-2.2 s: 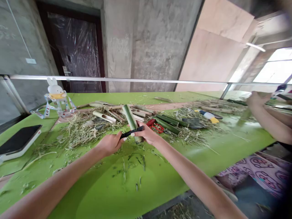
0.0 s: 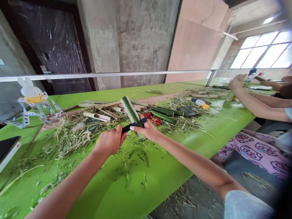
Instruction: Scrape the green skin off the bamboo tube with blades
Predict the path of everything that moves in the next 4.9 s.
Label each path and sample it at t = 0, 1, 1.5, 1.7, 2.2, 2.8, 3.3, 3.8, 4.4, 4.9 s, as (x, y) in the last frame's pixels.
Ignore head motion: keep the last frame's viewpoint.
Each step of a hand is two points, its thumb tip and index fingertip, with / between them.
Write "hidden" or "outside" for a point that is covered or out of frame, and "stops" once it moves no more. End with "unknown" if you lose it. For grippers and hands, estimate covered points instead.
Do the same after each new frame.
partly peeled green bamboo tube: (133, 117) (132, 120) (139, 114) (139, 115) (139, 115) (139, 117) (128, 128) (143, 113) (139, 115) (139, 116)
black-bladed utility knife: (130, 127) (111, 115) (131, 125) (131, 125) (130, 124) (129, 122) (98, 114) (129, 122) (134, 129) (133, 125)
left hand: (125, 133)/(119, 132) (109, 121)/(104, 122) (128, 131)/(123, 130) (127, 131)/(122, 130) (125, 130)/(120, 127) (122, 126)/(118, 124) (99, 118)/(94, 120) (125, 128)/(118, 127) (129, 134)/(125, 134) (129, 132)/(123, 129)
right hand: (130, 129)/(130, 117) (129, 132)/(129, 120) (137, 125)/(136, 117) (135, 127)/(136, 119) (134, 125)/(137, 119) (133, 123)/(136, 120) (129, 137)/(127, 127) (140, 127)/(139, 115) (137, 132)/(137, 120) (136, 126)/(135, 121)

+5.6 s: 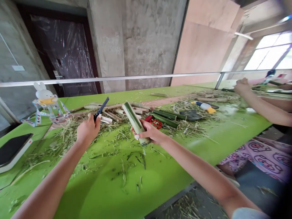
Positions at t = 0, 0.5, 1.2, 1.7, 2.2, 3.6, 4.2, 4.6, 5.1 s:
partly peeled green bamboo tube: (136, 123) (140, 118) (140, 119) (139, 121) (140, 118) (141, 119) (143, 121) (144, 125) (140, 129)
black-bladed utility knife: (99, 111) (131, 130) (132, 128) (123, 121) (134, 132) (135, 127) (135, 126) (132, 125) (102, 106)
left hand: (100, 117)/(95, 119) (126, 135)/(123, 134) (128, 133)/(123, 133) (120, 127)/(115, 128) (130, 137)/(127, 138) (130, 134)/(124, 132) (129, 132)/(124, 129) (127, 131)/(122, 128) (102, 114)/(97, 116)
right hand: (136, 138)/(133, 124) (139, 133)/(138, 114) (136, 128)/(136, 119) (136, 133)/(134, 119) (137, 134)/(136, 117) (137, 128)/(138, 122) (137, 127)/(140, 125) (137, 126)/(141, 131) (134, 133)/(136, 129)

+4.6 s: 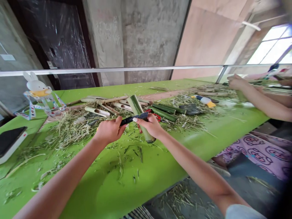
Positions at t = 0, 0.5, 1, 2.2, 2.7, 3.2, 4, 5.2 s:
partly peeled green bamboo tube: (141, 119) (138, 123) (141, 117) (140, 118) (141, 119) (141, 116) (143, 119) (138, 119)
black-bladed utility knife: (130, 119) (98, 99) (130, 124) (131, 127) (133, 126) (135, 125) (134, 121) (133, 123)
left hand: (124, 125)/(120, 122) (98, 108)/(93, 109) (125, 129)/(121, 128) (127, 132)/(122, 132) (129, 131)/(124, 132) (129, 130)/(123, 131) (128, 127)/(122, 125) (128, 130)/(123, 129)
right hand: (134, 120)/(139, 125) (131, 128)/(134, 123) (135, 126)/(135, 114) (134, 127)/(134, 117) (135, 125)/(137, 118) (136, 126)/(137, 117) (135, 122)/(139, 123) (135, 125)/(136, 116)

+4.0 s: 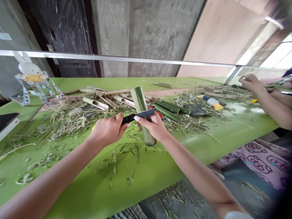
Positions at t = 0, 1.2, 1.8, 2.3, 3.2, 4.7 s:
partly peeled green bamboo tube: (144, 116) (138, 116) (141, 117) (143, 119) (140, 117) (132, 113)
black-bladed utility knife: (133, 117) (131, 120) (134, 123) (135, 122) (104, 97) (123, 117)
left hand: (126, 123)/(120, 120) (125, 126)/(121, 125) (128, 128)/(122, 127) (127, 128)/(121, 126) (100, 106)/(94, 107) (115, 122)/(112, 119)
right hand: (134, 120)/(138, 120) (134, 123)/(136, 112) (132, 126)/(137, 116) (132, 125)/(137, 116) (128, 123)/(133, 114) (123, 117)/(128, 107)

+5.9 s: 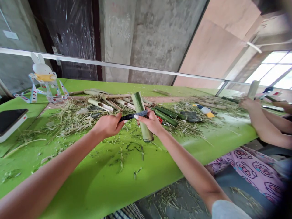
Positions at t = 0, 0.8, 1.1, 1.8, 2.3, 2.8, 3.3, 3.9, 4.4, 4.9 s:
partly peeled green bamboo tube: (142, 117) (143, 118) (143, 118) (141, 119) (138, 118) (139, 120) (135, 122) (142, 120) (141, 119) (139, 124)
black-bladed utility knife: (130, 117) (127, 116) (109, 97) (130, 122) (123, 115) (132, 122) (98, 88) (132, 122) (114, 100) (103, 94)
left hand: (124, 121)/(119, 119) (121, 117)/(116, 115) (105, 102)/(99, 104) (125, 125)/(119, 125) (115, 115)/(110, 116) (127, 125)/(121, 126) (101, 97)/(94, 104) (127, 127)/(121, 125) (112, 107)/(105, 109) (110, 103)/(104, 107)
right hand: (134, 117)/(138, 115) (134, 117)/(138, 116) (133, 118)/(135, 113) (135, 125)/(134, 113) (132, 129)/(131, 118) (133, 128)/(136, 122) (133, 133)/(133, 125) (137, 130)/(139, 130) (136, 126)/(138, 122) (135, 132)/(136, 126)

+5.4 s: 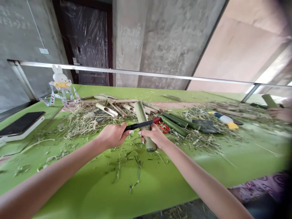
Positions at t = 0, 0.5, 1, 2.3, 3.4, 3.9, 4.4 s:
partly peeled green bamboo tube: (145, 126) (144, 128) (148, 127) (137, 121) (132, 120) (135, 122) (125, 136)
black-bladed utility knife: (135, 127) (123, 108) (133, 119) (106, 103) (129, 136) (132, 138) (93, 95)
left hand: (130, 132)/(125, 131) (116, 115)/(111, 117) (121, 117)/(116, 119) (105, 109)/(100, 111) (123, 141)/(119, 142) (125, 142)/(120, 142) (98, 104)/(93, 111)
right hand: (138, 133)/(141, 132) (137, 136)/(141, 132) (141, 140)/(142, 138) (135, 134)/(135, 123) (131, 138)/(129, 124) (132, 138)/(131, 124) (130, 145)/(126, 131)

